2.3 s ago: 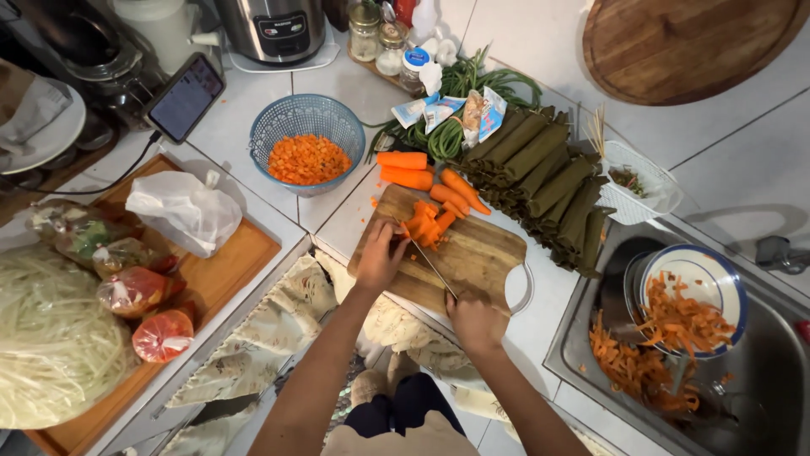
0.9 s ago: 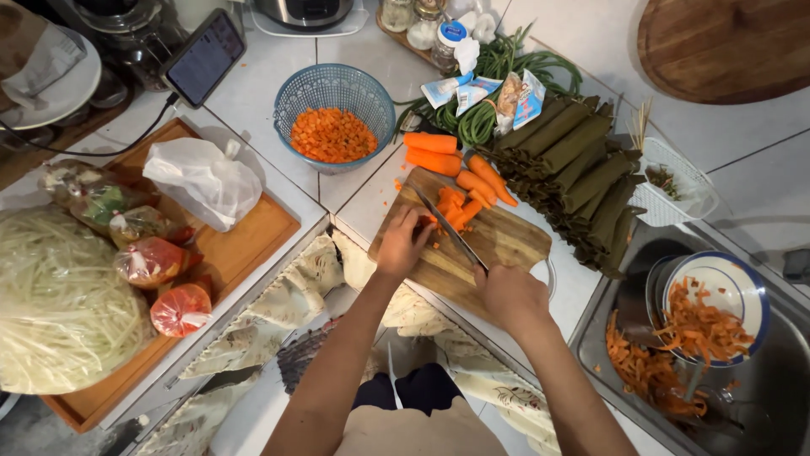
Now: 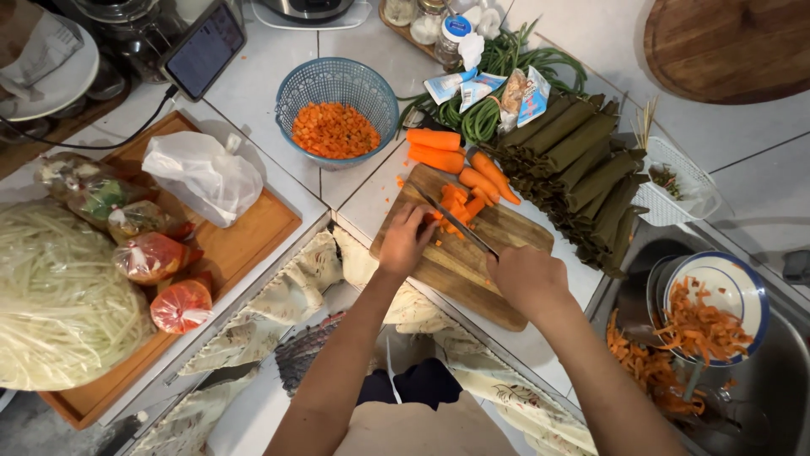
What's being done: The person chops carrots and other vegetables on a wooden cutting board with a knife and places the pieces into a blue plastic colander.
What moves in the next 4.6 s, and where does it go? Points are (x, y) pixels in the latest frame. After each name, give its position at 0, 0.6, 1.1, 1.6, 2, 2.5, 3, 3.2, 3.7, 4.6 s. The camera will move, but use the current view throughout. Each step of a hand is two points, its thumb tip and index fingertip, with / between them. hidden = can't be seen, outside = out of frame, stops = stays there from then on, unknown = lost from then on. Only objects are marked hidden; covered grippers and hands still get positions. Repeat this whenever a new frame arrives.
kitchen knife: (459, 225) (460, 224) (465, 225) (455, 224) (450, 222) (442, 220) (429, 215) (427, 212) (450, 247) (467, 236)
right hand: (489, 256)/(510, 279) (487, 252)/(505, 270) (491, 250)/(508, 267) (475, 243)/(491, 254) (469, 245)/(490, 260) (463, 249)/(481, 270) (448, 249)/(463, 264) (445, 247)/(458, 260) (469, 284)/(479, 304) (491, 267)/(510, 287)

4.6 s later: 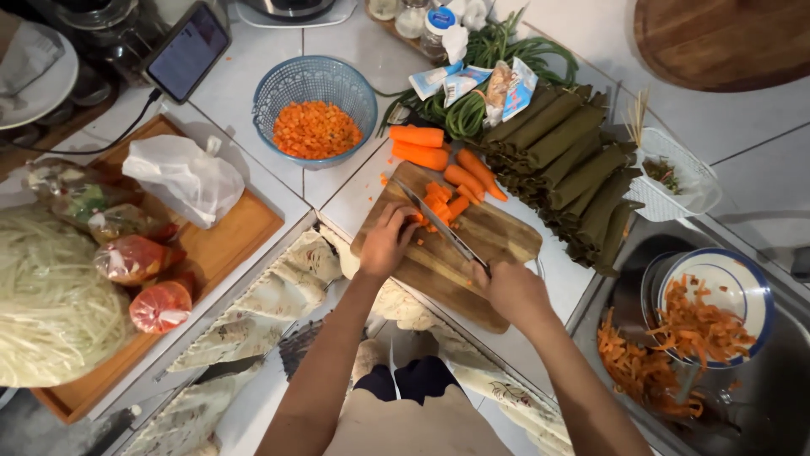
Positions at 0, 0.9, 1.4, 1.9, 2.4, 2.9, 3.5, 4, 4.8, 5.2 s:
left hand: (416, 226)/(414, 213) (414, 225)/(408, 215) (414, 224)/(409, 215) (413, 225)/(408, 215) (415, 226)/(395, 200) (416, 220)/(421, 214) stops
right hand: (472, 266)/(493, 286) (483, 260)/(505, 285) (482, 257)/(507, 279) (479, 256)/(508, 280) (478, 250)/(506, 260) (479, 251)/(501, 265) (487, 249)/(510, 266) (489, 250)/(514, 268) (489, 255)/(516, 274) (484, 254)/(507, 274)

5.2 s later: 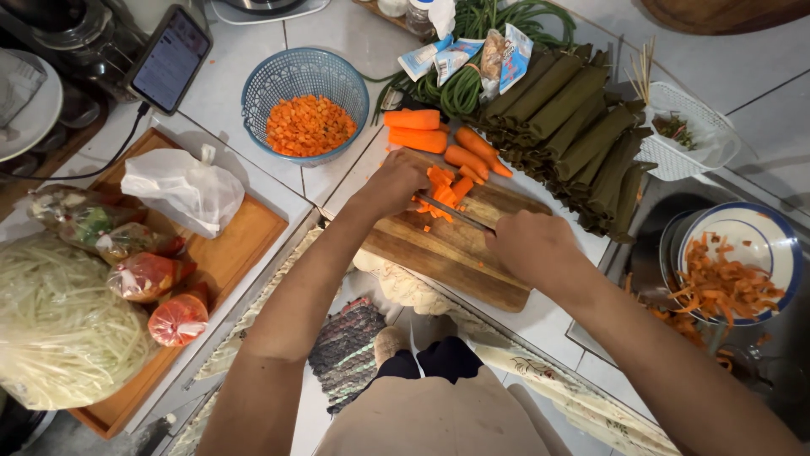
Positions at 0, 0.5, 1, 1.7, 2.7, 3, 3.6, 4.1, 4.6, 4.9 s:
kitchen knife: (458, 214) (450, 212) (440, 210) (446, 217) (431, 212) (428, 211) (426, 211) (421, 214) (445, 228) (532, 243)
left hand: (418, 209)/(416, 200) (419, 209)/(419, 200) (419, 208)/(418, 202) (415, 210)/(417, 202) (413, 210)/(419, 199) (412, 213)/(419, 199) (409, 214)/(418, 200) (409, 217)/(409, 205) (408, 179)/(408, 162) (420, 192)/(431, 172)
right hand: (488, 236)/(514, 253) (476, 235)/(500, 249) (460, 233)/(479, 239) (477, 245)/(499, 251) (443, 235)/(463, 243) (439, 228)/(460, 244) (432, 224)/(454, 236) (428, 229)/(445, 235) (468, 259)/(487, 270) (556, 288)/(566, 306)

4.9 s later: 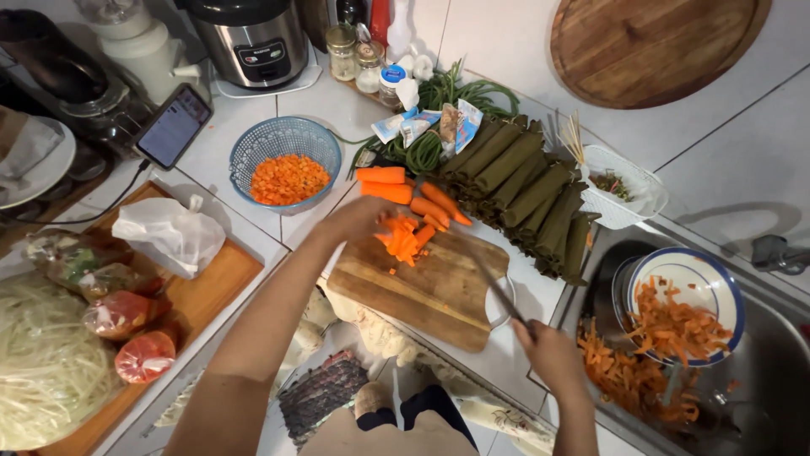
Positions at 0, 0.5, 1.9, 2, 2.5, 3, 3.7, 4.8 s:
kitchen knife: (491, 281) (510, 245) (479, 220) (480, 219) (482, 218) (476, 218) (479, 220) (443, 260)
bunch of carrot slices: (400, 239) (403, 232) (375, 226) (367, 214) (352, 202) (344, 211) stops
short carrot chunk: (424, 234) (424, 234) (424, 234) (424, 234) (424, 234) (424, 234) (424, 234) (371, 250)
left hand: (389, 234)/(399, 217) (410, 247)/(406, 209) (382, 226)/(374, 210) (376, 216)/(369, 200) (369, 197)/(358, 179) (400, 248)/(398, 223) (404, 232)/(408, 214) (380, 258)/(368, 240)
right hand: (513, 324)/(525, 343) (532, 294)/(543, 311) (514, 264)/(524, 275) (514, 264)/(525, 272) (515, 262)/(528, 274) (513, 262)/(523, 267) (512, 261)/(523, 271) (467, 287)/(483, 298)

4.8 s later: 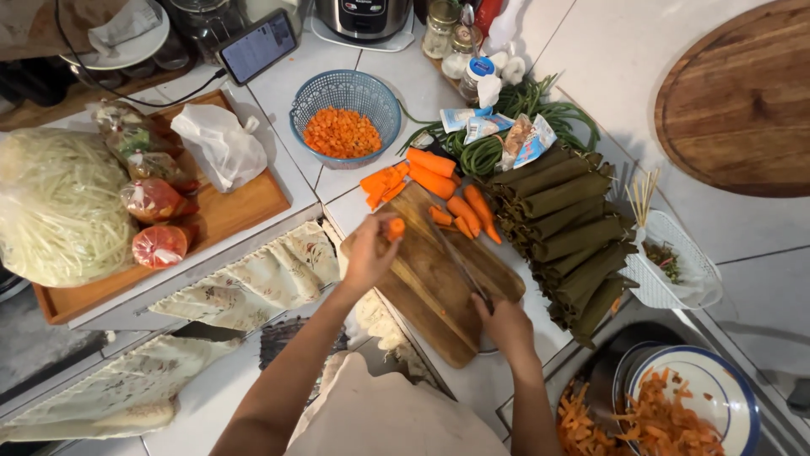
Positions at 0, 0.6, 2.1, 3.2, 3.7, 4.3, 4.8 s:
kitchen knife: (459, 263) (438, 245) (422, 235) (432, 244) (432, 240) (426, 237) (418, 236)
short carrot chunk: (394, 228) (414, 231) stops
left hand: (399, 239)/(394, 218) (413, 241)/(411, 232) stops
right hand: (473, 298)/(485, 314) (457, 280)/(469, 305) (434, 263)/(448, 284) (446, 279)/(457, 299) (456, 276)/(469, 300) (449, 271)/(465, 297) (435, 269)/(448, 290)

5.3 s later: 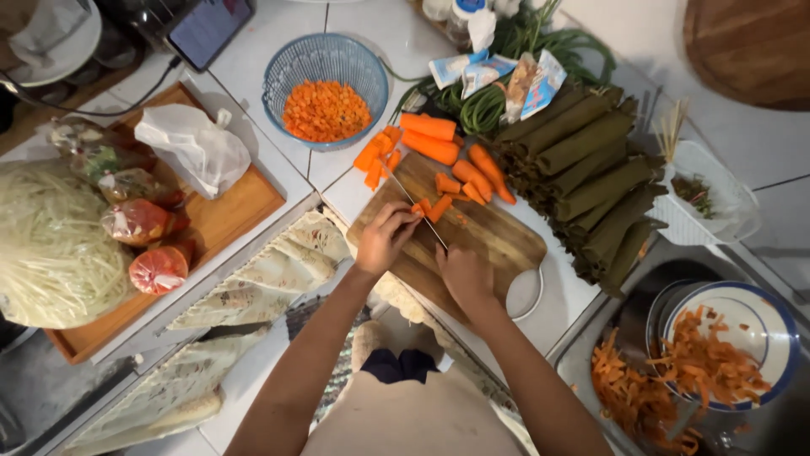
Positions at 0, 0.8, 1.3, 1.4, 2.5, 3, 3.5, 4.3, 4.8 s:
right hand: (437, 247)/(452, 264) (457, 241)/(475, 265) (451, 241)/(470, 261) (446, 241)/(463, 261) (455, 246)/(476, 268) (446, 243)/(465, 266) (436, 240)/(452, 259) (440, 249)/(453, 265) (453, 245)/(468, 267)

